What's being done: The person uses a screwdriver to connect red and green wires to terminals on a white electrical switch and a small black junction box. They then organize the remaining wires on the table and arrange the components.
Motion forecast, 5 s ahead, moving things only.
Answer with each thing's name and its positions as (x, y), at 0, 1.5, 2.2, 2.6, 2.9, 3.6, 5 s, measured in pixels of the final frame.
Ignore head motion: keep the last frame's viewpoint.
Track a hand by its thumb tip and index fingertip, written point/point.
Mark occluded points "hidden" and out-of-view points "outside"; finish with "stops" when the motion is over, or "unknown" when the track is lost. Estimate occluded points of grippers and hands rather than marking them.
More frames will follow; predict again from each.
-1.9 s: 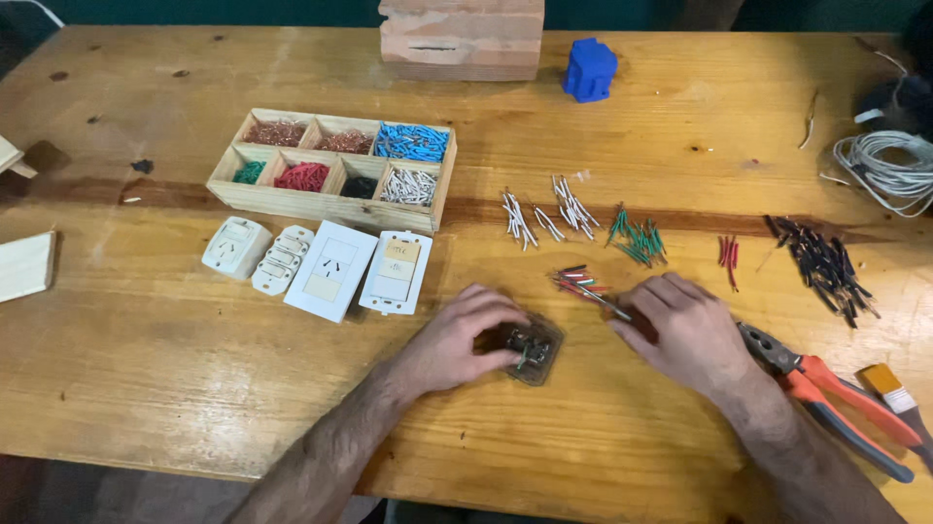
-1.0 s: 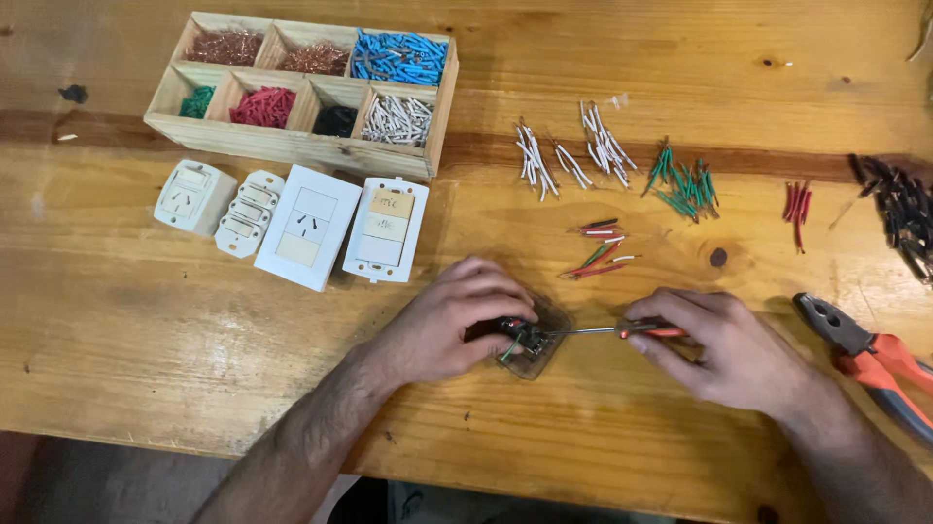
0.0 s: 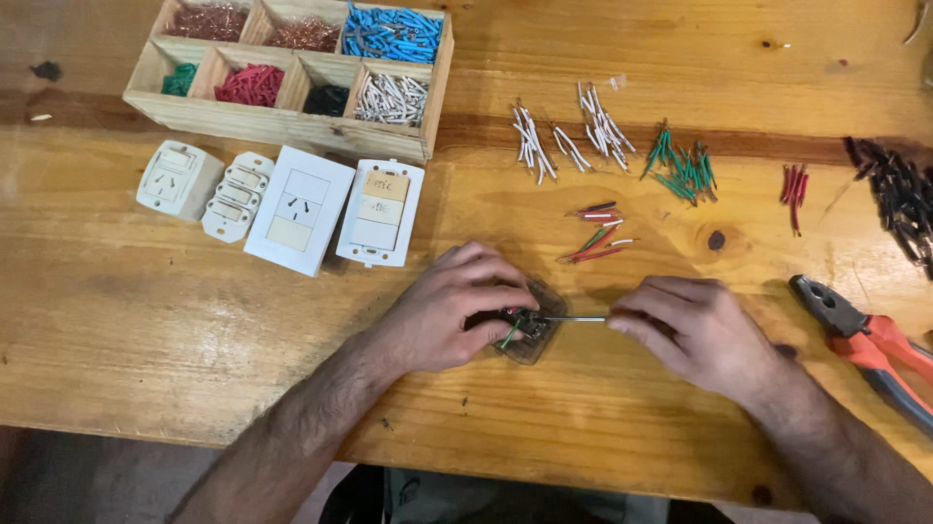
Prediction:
red-handled screwdriver: (609, 320) (623, 340) (637, 290) (640, 305) (685, 230) (647, 278) (605, 318)
small dark electrical socket box: (523, 323) (546, 326) (548, 332) (547, 332) (541, 325) (541, 321) (518, 320)
short green wire: (510, 335) (510, 335) (510, 335) (510, 335) (510, 335) (534, 338) (526, 305)
short black wire: hidden (556, 321) (561, 295) (562, 307) (625, 225) (601, 233) (601, 233)
left hand: (518, 325)/(536, 304) (534, 332)/(546, 304) (559, 324)/(561, 290) (549, 306)/(555, 304) (522, 290)/(531, 275) (524, 342)/(532, 293) (533, 346)/(517, 305)
right hand: (614, 327)/(615, 315) (561, 333)/(563, 328) (579, 302)/(579, 287) (583, 310)/(585, 303) (637, 234)/(645, 220) (638, 291)/(630, 275) (601, 334)/(601, 319)

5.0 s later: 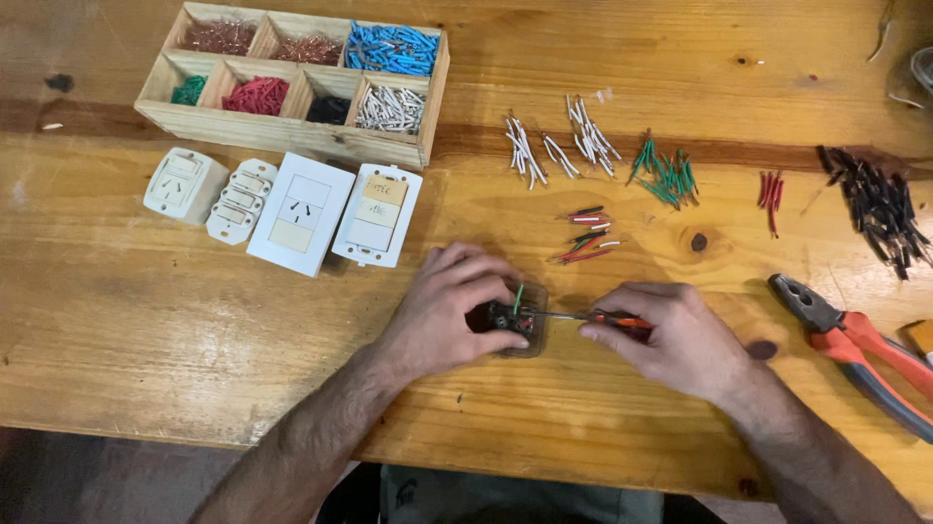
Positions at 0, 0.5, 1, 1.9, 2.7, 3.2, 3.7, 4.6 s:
small dark electrical socket box: (512, 319) (513, 315) (515, 318) (516, 321) (502, 292) stops
short green wire: (518, 298) (518, 298) (518, 298) (518, 298) (503, 276) stops
left hand: (526, 344)/(510, 304) (530, 339)/(517, 306) (531, 341)/(518, 311) (533, 345)/(518, 313) (519, 313)/(494, 283) (517, 309)/(491, 287) (525, 311)/(493, 288) (527, 310)/(496, 287)

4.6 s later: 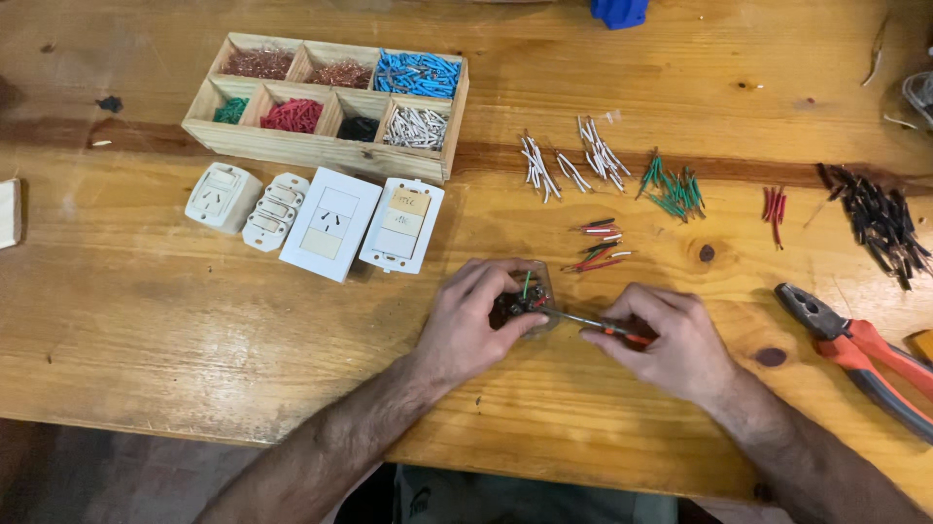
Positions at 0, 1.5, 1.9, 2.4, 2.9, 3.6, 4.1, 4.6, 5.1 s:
red-handled screwdriver: (601, 327) (642, 311) stops
small dark electrical socket box: (523, 298) (556, 319) (549, 320) (545, 323) (538, 310) (524, 296) (536, 275) stops
short green wire: (526, 284) (526, 284) (526, 284) (553, 307) (558, 298) (556, 276) (567, 275) (570, 297) (704, 211)
short red wire: (541, 294) (602, 291) (598, 268) hidden hidden hidden hidden hidden hidden
left hand: (545, 314)/(516, 291) (568, 340)/(548, 307) (560, 335)/(540, 306) (562, 333)/(547, 305) (552, 316)/(548, 287) (538, 306)/(537, 263) (544, 279)/(550, 272) (550, 289)/(550, 290) (560, 306)/(560, 302)
right hand: (591, 336)/(606, 324) (607, 294)/(602, 289) (605, 278)/(604, 266) (558, 300)/(556, 296) (567, 295)/(567, 296) (578, 272)/(575, 267) (584, 275)/(582, 267) (588, 297)/(586, 301) (703, 217)/(714, 213)

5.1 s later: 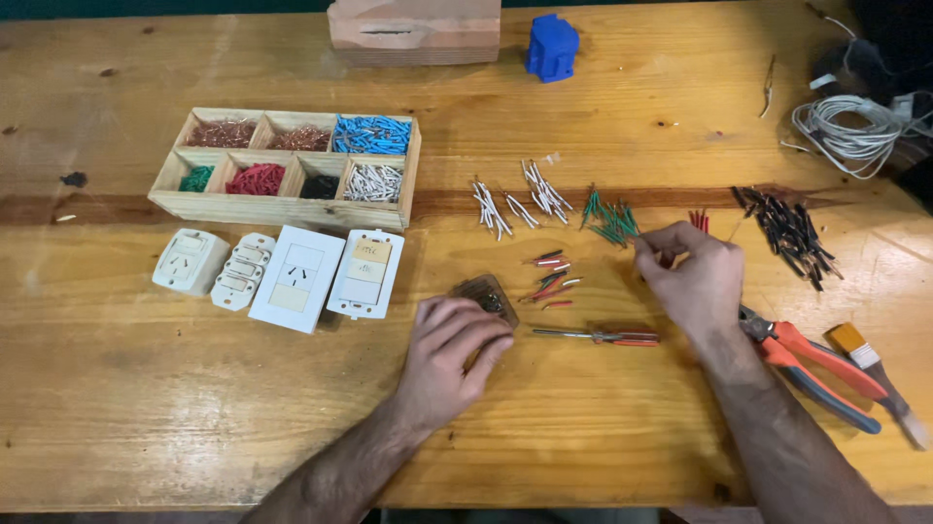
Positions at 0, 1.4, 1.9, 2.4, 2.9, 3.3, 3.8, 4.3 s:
short white wire pieces: (560, 269) (560, 269) (585, 272) (576, 274) (586, 267) (585, 262) (553, 226) (526, 211)
left hand: (512, 337)/(511, 333) (526, 269)/(533, 258) (533, 271)/(531, 255) (542, 283)/(555, 262) (568, 269)/(579, 244) (580, 263)/(588, 256) (551, 227)/(556, 215) (522, 203)/(531, 193)
right hand: (637, 243)/(646, 238) (586, 281)/(592, 277) (598, 271)/(604, 264) (588, 280)/(586, 272) (595, 278)/(600, 265) (588, 278)/(592, 262) (575, 265)/(575, 260) (583, 226)/(592, 217)

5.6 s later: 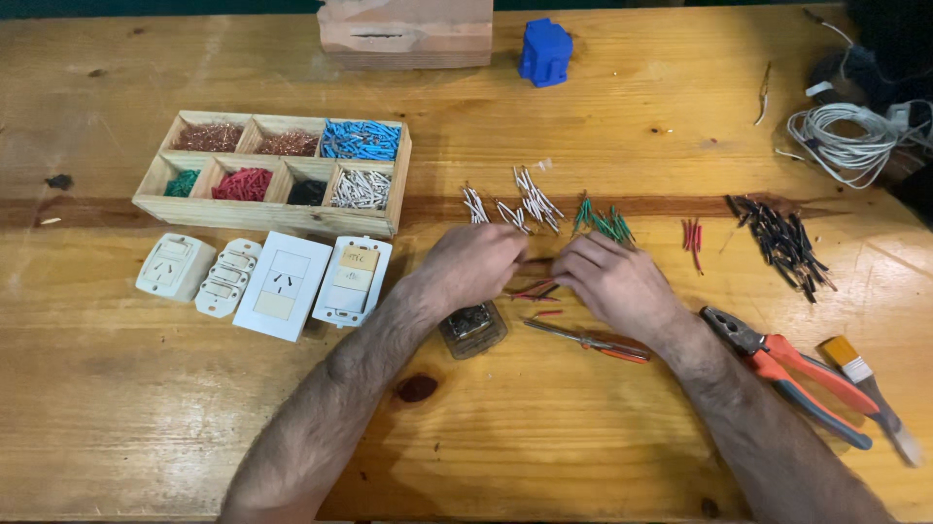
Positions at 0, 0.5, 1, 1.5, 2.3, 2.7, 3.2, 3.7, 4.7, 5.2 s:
bunch of short red wires: (535, 294) (542, 266) (541, 255) (525, 243) (545, 267) (546, 288) (542, 293) (552, 262) (557, 276) (700, 227)
left hand: (517, 270)/(514, 259) (529, 267)/(542, 251) (532, 259)/(540, 260) (513, 254)/(514, 262) (535, 272)/(543, 269) (532, 289)/(537, 285) (522, 293)/(520, 291) (549, 272)/(545, 266) (556, 288)/(560, 290) (562, 265)/(562, 239)
right hand: (557, 278)/(562, 273) (556, 273)/(562, 273) (553, 271)/(550, 260) (549, 290)/(552, 280) (557, 278)/(573, 269) (566, 281)/(567, 274) (560, 320)/(564, 307) (569, 286)/(574, 283) (569, 281)/(560, 284) (691, 218)/(696, 213)

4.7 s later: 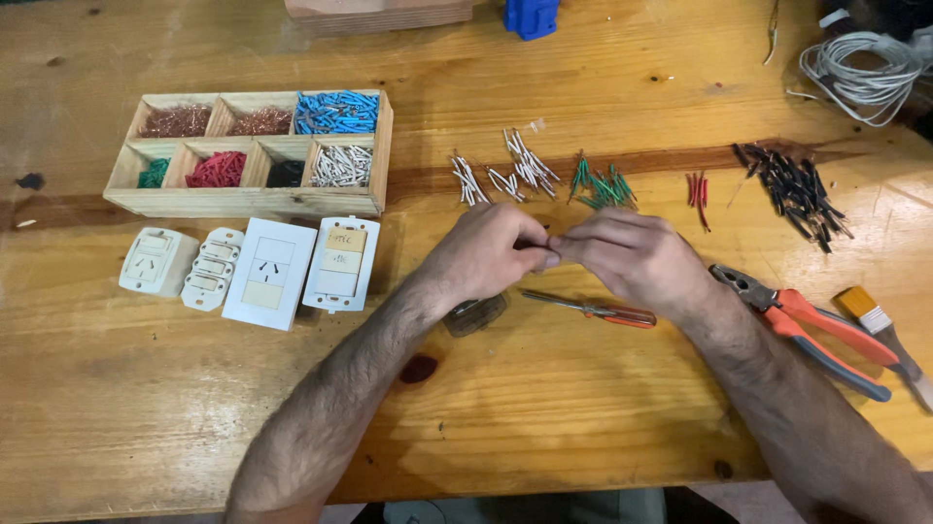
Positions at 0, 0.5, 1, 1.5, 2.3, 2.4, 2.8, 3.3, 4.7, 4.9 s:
red-handled screwdriver: (589, 307) (589, 307) (589, 307) (589, 307) (589, 307) (589, 307) (589, 307) (589, 307) (607, 300) (603, 311)
small dark electrical socket box: (472, 307) (472, 307) (472, 307) (472, 307) (472, 307) (472, 307) (472, 307) (472, 307) (468, 322) (447, 335)
short black wire: (560, 236) (560, 236) (560, 236) (558, 237) (578, 230) (652, 201) (807, 174) hidden hidden hidden
short black wire: (536, 227) (536, 227) (536, 227) (536, 227) (577, 227) (651, 198) (804, 175) hidden hidden hidden
bunch of short red wires: (553, 245) (704, 180) (692, 178) (686, 188) stops
short green wire: hidden hidden (527, 245) (527, 251) (551, 166) (586, 169) (632, 176) (623, 187) hidden hidden
left hand: (552, 257)/(556, 258) (557, 232)/(556, 204) (515, 252)/(504, 237) (516, 257)/(509, 257) (547, 177)/(542, 174) (583, 178)/(578, 179) (632, 182)/(629, 179) (605, 215)/(606, 209) (479, 359)/(469, 294) (468, 345)/(474, 306)
right hand: (565, 248)/(555, 253) (694, 171)/(700, 165) (688, 187)/(707, 191) (575, 236)/(575, 230) (572, 239)/(578, 221) (640, 216)/(653, 197) (807, 183)/(807, 179) (754, 216)/(757, 203) (585, 324)/(594, 279) (488, 360)/(464, 329)

